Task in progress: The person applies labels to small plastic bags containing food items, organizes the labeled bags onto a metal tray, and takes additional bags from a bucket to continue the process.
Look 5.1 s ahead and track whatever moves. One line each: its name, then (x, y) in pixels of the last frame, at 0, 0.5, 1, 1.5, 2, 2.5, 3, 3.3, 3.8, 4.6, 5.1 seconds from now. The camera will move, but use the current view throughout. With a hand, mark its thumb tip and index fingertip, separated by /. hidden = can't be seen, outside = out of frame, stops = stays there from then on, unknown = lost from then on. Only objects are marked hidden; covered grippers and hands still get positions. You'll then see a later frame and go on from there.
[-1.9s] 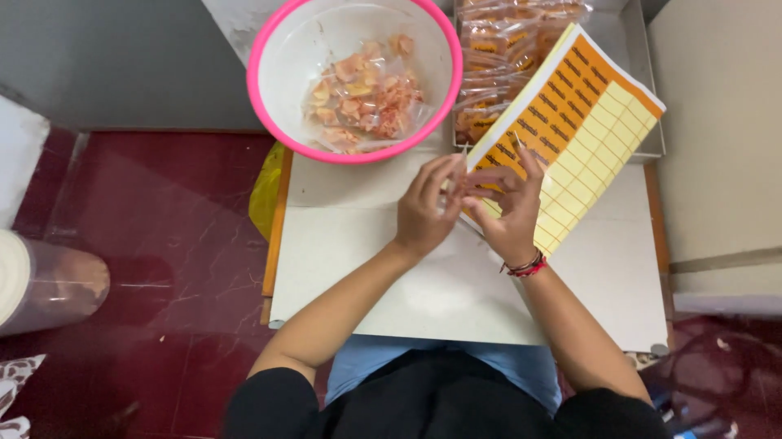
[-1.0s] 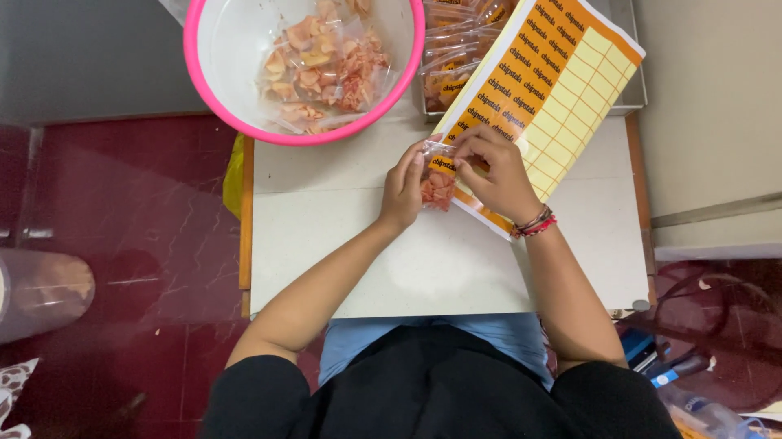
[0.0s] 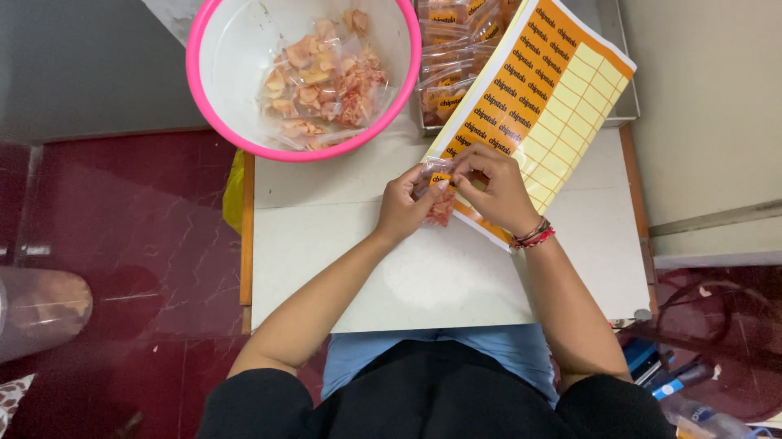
left hand: (452, 182)/(452, 169) (448, 182)/(449, 169) (443, 178)/(444, 164) (435, 177)/(441, 170) (433, 177)/(439, 162) (424, 180)/(438, 167) (436, 176)/(438, 168) (435, 176)/(441, 164) (424, 171)/(435, 165) (443, 178)/(441, 163) (444, 184)/(443, 174)
right hand: (454, 177)/(454, 181) (451, 177)/(454, 179) (447, 178)/(451, 175) (448, 177)/(451, 176) (449, 176)/(451, 175) (448, 176)/(452, 176) (450, 175)/(450, 172) (460, 165)/(464, 149) (446, 171)/(453, 162) stops

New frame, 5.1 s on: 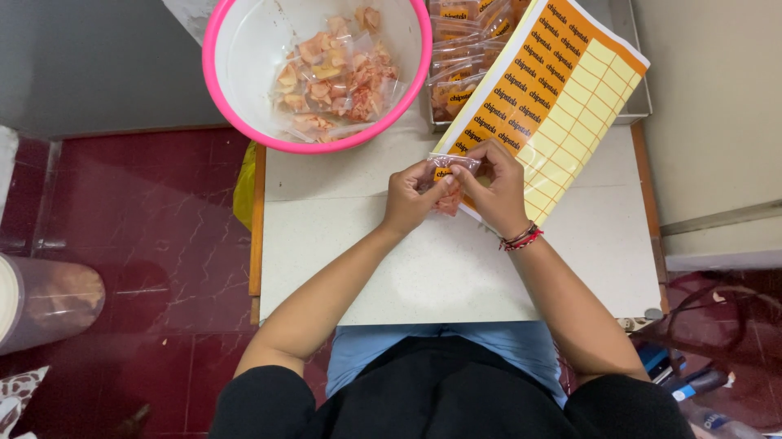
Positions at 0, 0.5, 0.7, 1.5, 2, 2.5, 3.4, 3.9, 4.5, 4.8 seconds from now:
left hand: (453, 179)/(452, 169) (447, 177)/(449, 166) (449, 176)/(451, 166) (436, 169)/(446, 172) (447, 170)/(451, 156) (448, 170)/(452, 162) (435, 162)/(444, 161) (430, 159)/(444, 157) (428, 160)/(443, 160) (440, 167)/(444, 160)
right hand: (452, 165)/(463, 162) (452, 164)/(460, 164) (451, 166)/(459, 166) (450, 167)/(458, 166) (458, 158)/(463, 159) (466, 153)/(469, 154) (453, 168)/(465, 153) (453, 166)/(463, 151) (457, 172)/(462, 152) (459, 173)/(462, 151)

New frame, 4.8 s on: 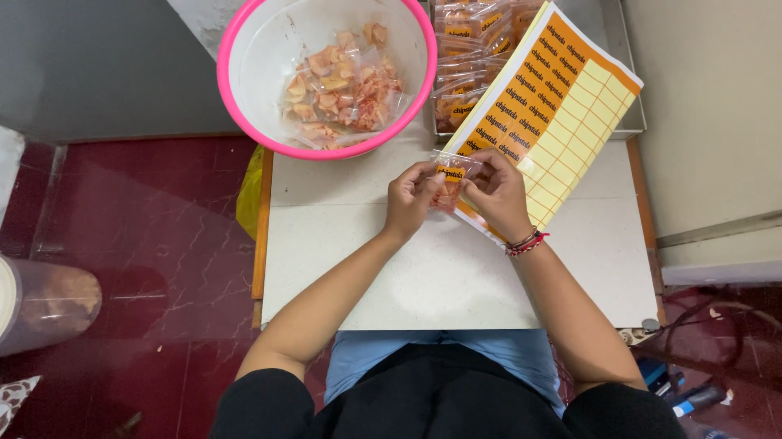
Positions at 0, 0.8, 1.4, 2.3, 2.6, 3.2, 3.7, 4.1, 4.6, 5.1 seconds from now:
left hand: (441, 176)/(446, 170) (452, 177)/(449, 169) (447, 183)/(449, 170) (462, 189)/(457, 174) (461, 194)/(454, 182) (453, 186)/(449, 176) (443, 176)/(442, 179) (439, 171)/(441, 186) (430, 168)/(435, 188) (430, 166)/(437, 178)
right hand: (460, 182)/(464, 161) (460, 171)/(464, 166) (461, 170)/(464, 164) (451, 180)/(460, 169) (452, 182)/(459, 176) (454, 175)/(463, 173) (453, 174)/(460, 177) stops

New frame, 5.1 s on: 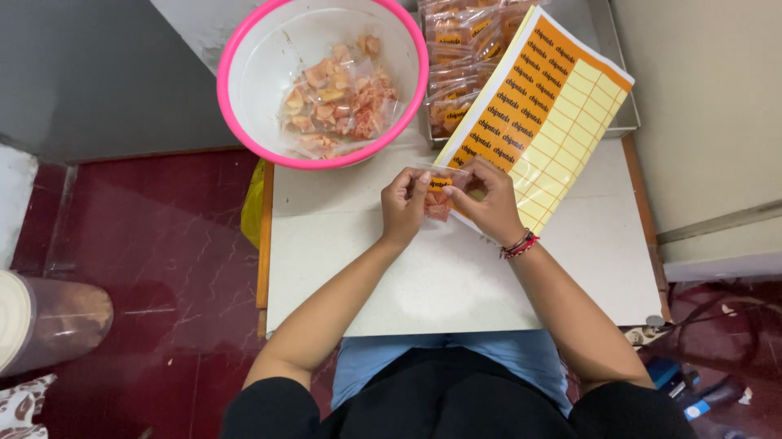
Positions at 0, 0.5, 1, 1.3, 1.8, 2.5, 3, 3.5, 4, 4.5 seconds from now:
left hand: (425, 172)/(432, 182) (415, 170)/(428, 188) (444, 180)/(442, 177) (441, 177)/(441, 179) (439, 175)/(441, 181) (435, 173)/(439, 183) (429, 171)/(441, 180) (422, 170)/(439, 186) (421, 171)/(435, 186) (433, 173)/(441, 176)
right hand: (445, 186)/(454, 185) (442, 186)/(452, 186) (451, 179)/(458, 178) (451, 179)/(458, 177) (452, 177)/(458, 177) (453, 176)/(458, 176) (453, 176)/(457, 176) (451, 177)/(456, 178) (453, 174)/(457, 175) (459, 172)/(458, 181)

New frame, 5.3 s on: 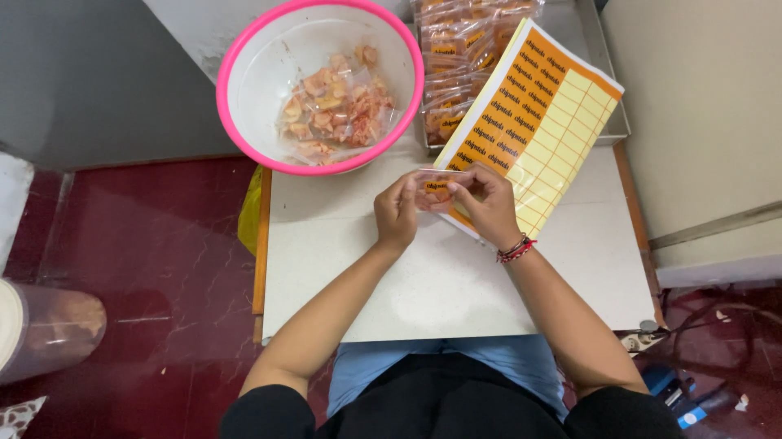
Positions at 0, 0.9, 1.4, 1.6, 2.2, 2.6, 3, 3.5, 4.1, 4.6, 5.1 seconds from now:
small labeled snack bag: (435, 190) (497, 150) (591, 10) (553, 45) (523, 70) (524, 66) (528, 62) (530, 60) (531, 58) (529, 61) (526, 63)
orange and yellow label sheet: (529, 137) (522, 140) (525, 235) (518, 242) (512, 242) (512, 242) (511, 242) (511, 243) (521, 241) stops
left hand: (411, 174)/(431, 171) (438, 198)/(438, 152) (437, 206)/(461, 194) (437, 206)/(461, 195) (435, 209)/(461, 194) (436, 210)/(461, 194) (437, 209)/(460, 195) (437, 210)/(462, 195) (511, 151)/(508, 134) (508, 46)/(482, 47) (475, 40)/(486, 46)
right hand: (447, 184)/(453, 185) (532, 136)/(530, 143) outside (573, 28)/(572, 35) (522, 99)/(552, 43) (522, 99)/(544, 42) (515, 89)/(544, 46) (513, 86)/(544, 46) (509, 89)/(549, 40) (513, 90)/(550, 39) (513, 90)/(544, 43)

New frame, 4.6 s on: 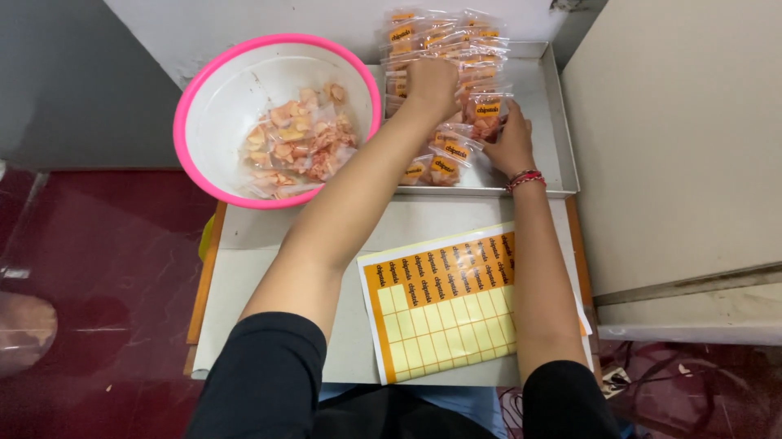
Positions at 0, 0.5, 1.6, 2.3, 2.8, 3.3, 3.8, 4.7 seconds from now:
small labeled snack bag: (445, 169) (445, 169) (445, 169) (445, 169) (445, 169) (474, 156) (446, 165) (442, 167)
left hand: (467, 100)/(441, 100) (438, 91)/(447, 98) (489, 161)/(483, 143) (463, 175)/(491, 144) (446, 166)/(460, 121) (439, 163)/(456, 120) (417, 171)/(461, 106) (434, 181)/(435, 122)
right hand: (472, 141)/(508, 97) (471, 142)/(502, 101) (488, 124)/(508, 102) (481, 132)/(502, 115) (491, 130)/(500, 123) (485, 172)/(481, 154) (459, 183)/(457, 172) (483, 143)/(470, 136)

